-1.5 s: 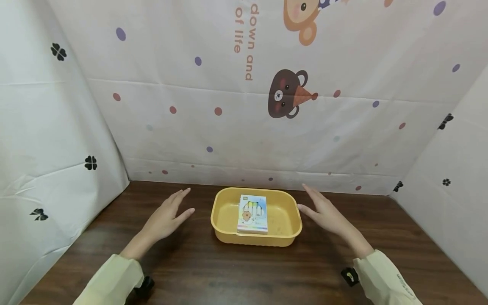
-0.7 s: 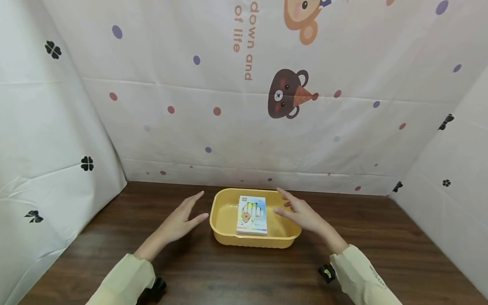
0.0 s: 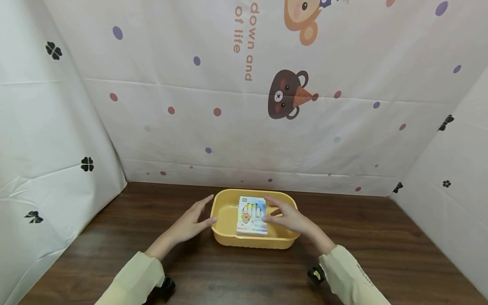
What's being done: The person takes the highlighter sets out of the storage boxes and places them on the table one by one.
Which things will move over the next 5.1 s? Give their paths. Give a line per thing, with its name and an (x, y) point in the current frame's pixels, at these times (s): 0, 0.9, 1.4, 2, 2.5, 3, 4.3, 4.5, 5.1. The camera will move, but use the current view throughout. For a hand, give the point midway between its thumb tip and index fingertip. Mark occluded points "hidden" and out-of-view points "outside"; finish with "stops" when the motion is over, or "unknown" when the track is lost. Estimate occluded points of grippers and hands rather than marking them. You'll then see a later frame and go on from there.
light blue highlighter box with cartoon animal: (252, 215) (252, 215) (252, 214) (253, 214) (253, 214) (254, 212) (254, 210) (257, 210) (262, 208)
right hand: (265, 209) (259, 221) (260, 222) (261, 222) (262, 221) (263, 219) (263, 217) (265, 216) (271, 215)

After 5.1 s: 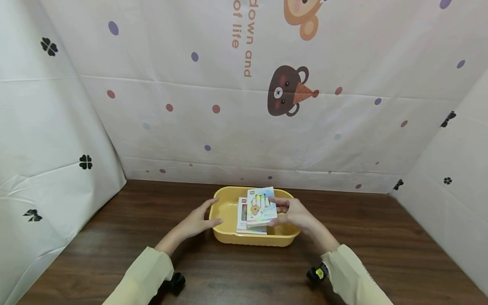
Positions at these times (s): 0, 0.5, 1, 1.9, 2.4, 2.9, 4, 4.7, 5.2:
light blue highlighter box with cartoon animal: (262, 206) (268, 205) (276, 204) (287, 203) (292, 202) (298, 203) (310, 204) (318, 204) (320, 208)
right hand: (270, 213) (278, 212) (286, 211) (298, 210) (304, 209) (310, 209) (323, 210) (331, 211) (333, 213)

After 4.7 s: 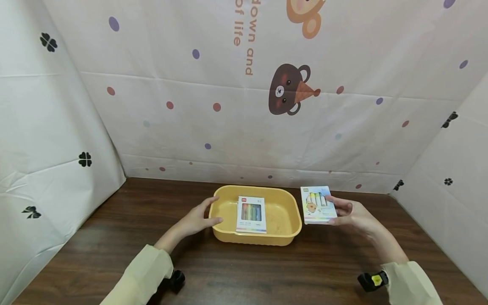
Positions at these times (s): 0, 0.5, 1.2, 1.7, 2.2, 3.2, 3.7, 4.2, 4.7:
light blue highlighter box with cartoon animal: (319, 204) (320, 208) (319, 211) (318, 212) (317, 213) (316, 215) (316, 215) stops
right hand: (331, 211) (333, 213) (332, 215) (330, 217) (329, 218) (327, 220) (328, 222) (331, 224) (333, 224)

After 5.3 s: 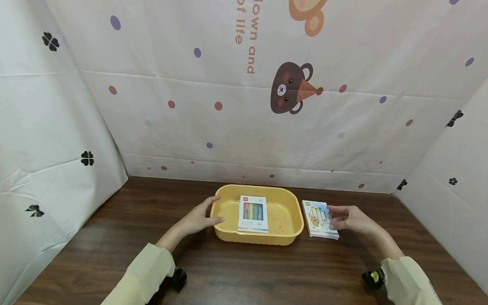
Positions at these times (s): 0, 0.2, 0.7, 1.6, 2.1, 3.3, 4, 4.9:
right hand: (331, 220) (330, 217) (326, 211) (317, 205) (309, 202) (292, 203) (282, 203) (269, 209)

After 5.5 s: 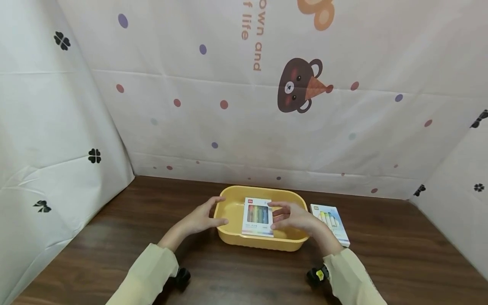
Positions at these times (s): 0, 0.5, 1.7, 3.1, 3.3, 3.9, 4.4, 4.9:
white windowed box of pastel highlighters: (258, 217) (258, 216) (258, 216) (260, 212) (260, 212) (259, 210) (264, 207) (271, 203)
right hand: (271, 217) (269, 220) (269, 224) (269, 220) (269, 219) (270, 216) (274, 212) (282, 210)

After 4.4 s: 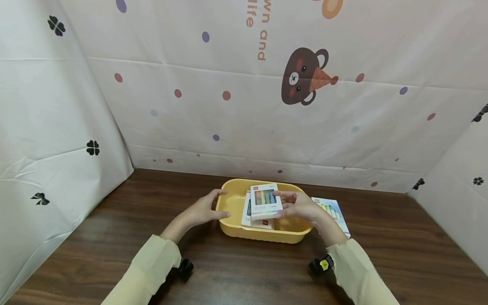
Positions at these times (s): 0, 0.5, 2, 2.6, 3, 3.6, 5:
white windowed box of pastel highlighters: (266, 201) (274, 197) (295, 200) (304, 201) (311, 202) (324, 200) (348, 196)
right hand: (276, 206) (284, 204) (309, 207) (319, 210) (322, 210) (340, 209) (366, 206)

